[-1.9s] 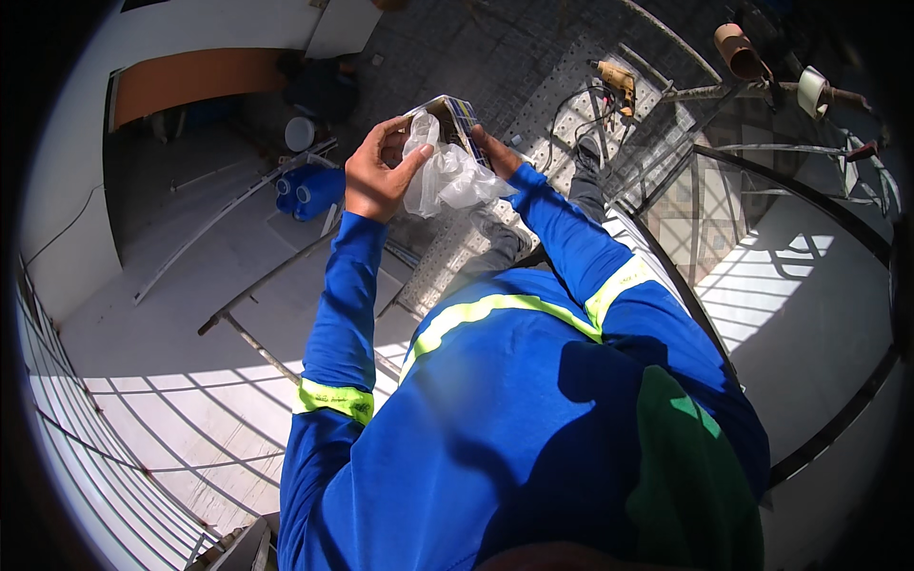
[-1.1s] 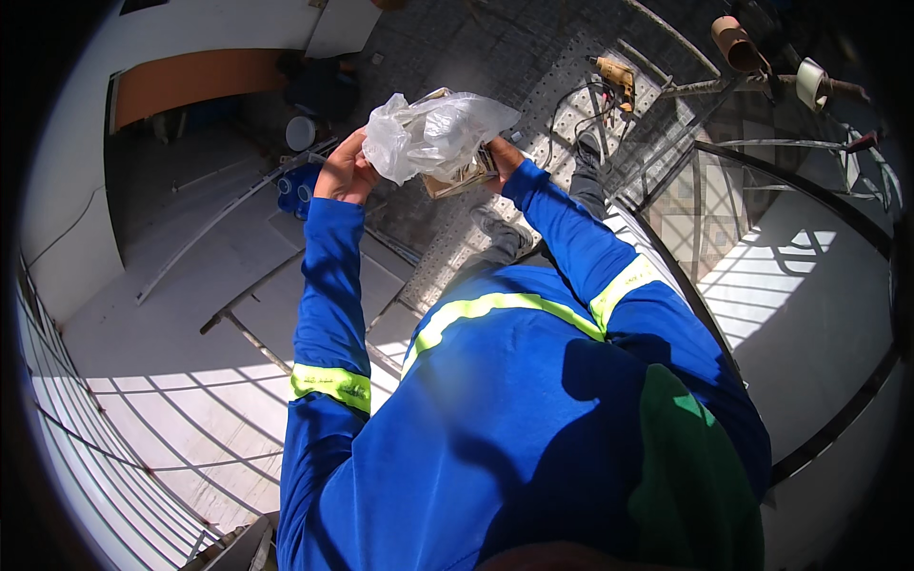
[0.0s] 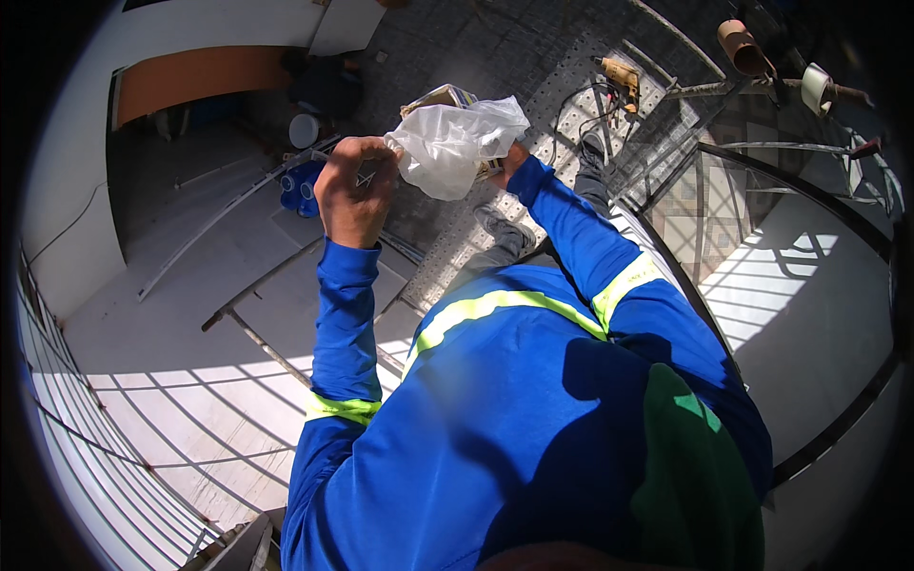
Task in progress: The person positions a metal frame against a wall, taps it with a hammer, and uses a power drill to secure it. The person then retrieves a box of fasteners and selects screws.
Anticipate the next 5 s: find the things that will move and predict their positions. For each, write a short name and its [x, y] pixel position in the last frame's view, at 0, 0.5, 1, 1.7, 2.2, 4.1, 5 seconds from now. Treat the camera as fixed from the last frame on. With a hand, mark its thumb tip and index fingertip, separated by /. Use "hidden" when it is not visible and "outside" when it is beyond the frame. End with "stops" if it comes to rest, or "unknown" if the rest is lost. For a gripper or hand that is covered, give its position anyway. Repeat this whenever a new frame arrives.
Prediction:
small cardboard box of fasteners: [451, 126] [463, 137] [467, 137] [491, 146] [535, 148] [560, 131] [588, 134]
translucent white plastic bag: [453, 144] [440, 137] [349, 110] [368, 180] [426, 178] hidden hidden
small flat metal wrench: hidden hidden [459, 137] [482, 142] [522, 141] hidden [589, 136]
left hand: [393, 156]/[380, 148] [381, 148]/[368, 137] [295, 154]/[283, 153] [338, 206]/[342, 188] [390, 176]/[390, 167] [551, 157]/[533, 110] [568, 141]/[563, 116]
right hand: [486, 130]/[464, 126] [464, 161]/[456, 129] [509, 113]/[461, 124] [530, 123]/[488, 136] [573, 132]/[514, 136] [570, 155]/[576, 154] [618, 137]/[617, 127]

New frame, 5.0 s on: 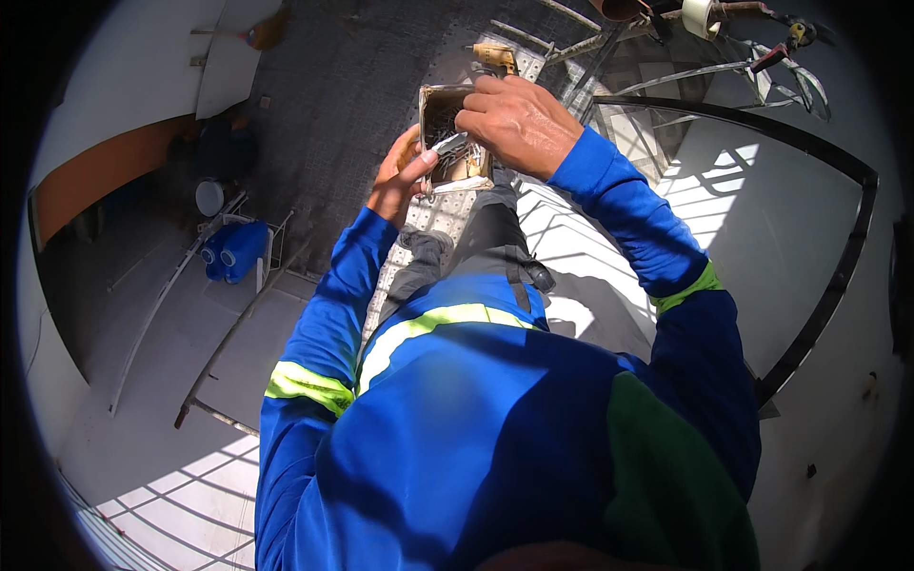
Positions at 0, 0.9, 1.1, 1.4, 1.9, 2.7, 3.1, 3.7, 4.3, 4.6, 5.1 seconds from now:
small cardboard box of fasteners: [454, 138] [465, 118] [469, 120] [466, 95] [448, 99] [458, 111] [473, 119] [490, 119] [481, 113] [491, 117] [515, 127]
left hand: [432, 155]/[427, 126] [445, 133]/[447, 109] [448, 143]/[453, 105] [447, 123]/[439, 87] [454, 130]/[428, 97] [469, 134]/[434, 103] [475, 133]/[447, 102] [487, 135]/[465, 107] [480, 136]/[455, 109] [491, 140]/[462, 108] [512, 144]/[487, 112]
right hand: [479, 135]/[476, 125] [582, 81]/[578, 83] [538, 150]/[534, 149] [547, 150]/[542, 147] [458, 108]/[464, 106] [470, 115]/[472, 111] [476, 106]/[470, 96] [503, 103]/[494, 86] [483, 114]/[484, 112] [495, 121]/[491, 113] [525, 132]/[525, 120]

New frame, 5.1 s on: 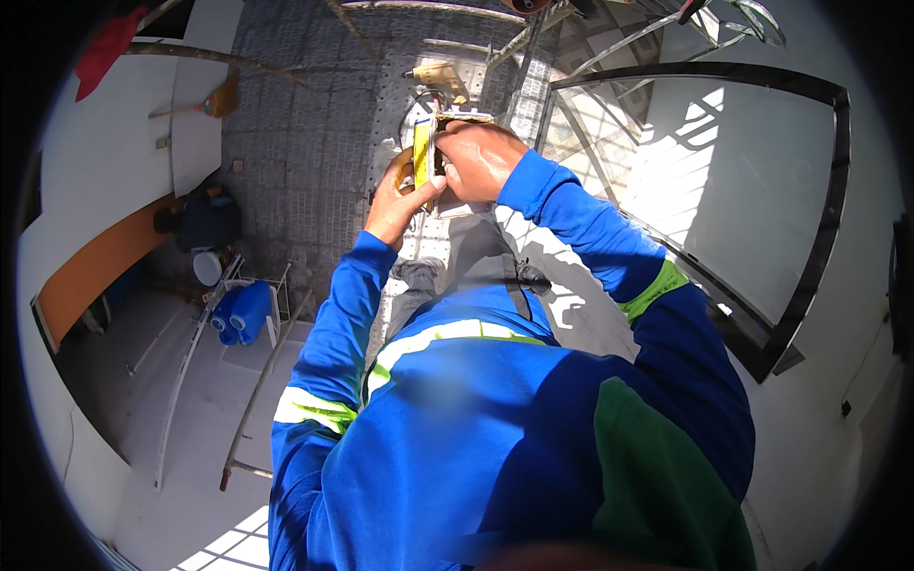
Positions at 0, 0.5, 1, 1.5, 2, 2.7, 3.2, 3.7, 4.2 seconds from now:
small cardboard box of fasteners: [446, 160] [457, 155] [437, 141] [432, 129] [429, 130] [435, 142] [445, 138] [440, 142] [426, 133]
left hand: [443, 181]/[419, 151] [437, 169]/[423, 146] [418, 155]/[408, 130] [413, 155]/[408, 123] [420, 168]/[403, 134] [416, 161]/[406, 130] [420, 157]/[410, 129] [415, 162]/[408, 134] [389, 161]/[413, 135]
right hand: [452, 165]/[450, 152] [505, 99]/[488, 90] [543, 23]/[535, 21] [531, 90]/[522, 87] [428, 156]/[432, 153] [441, 135]/[434, 129] [467, 101]/[454, 88] [540, 54]/[538, 47] [536, 119]/[531, 115]

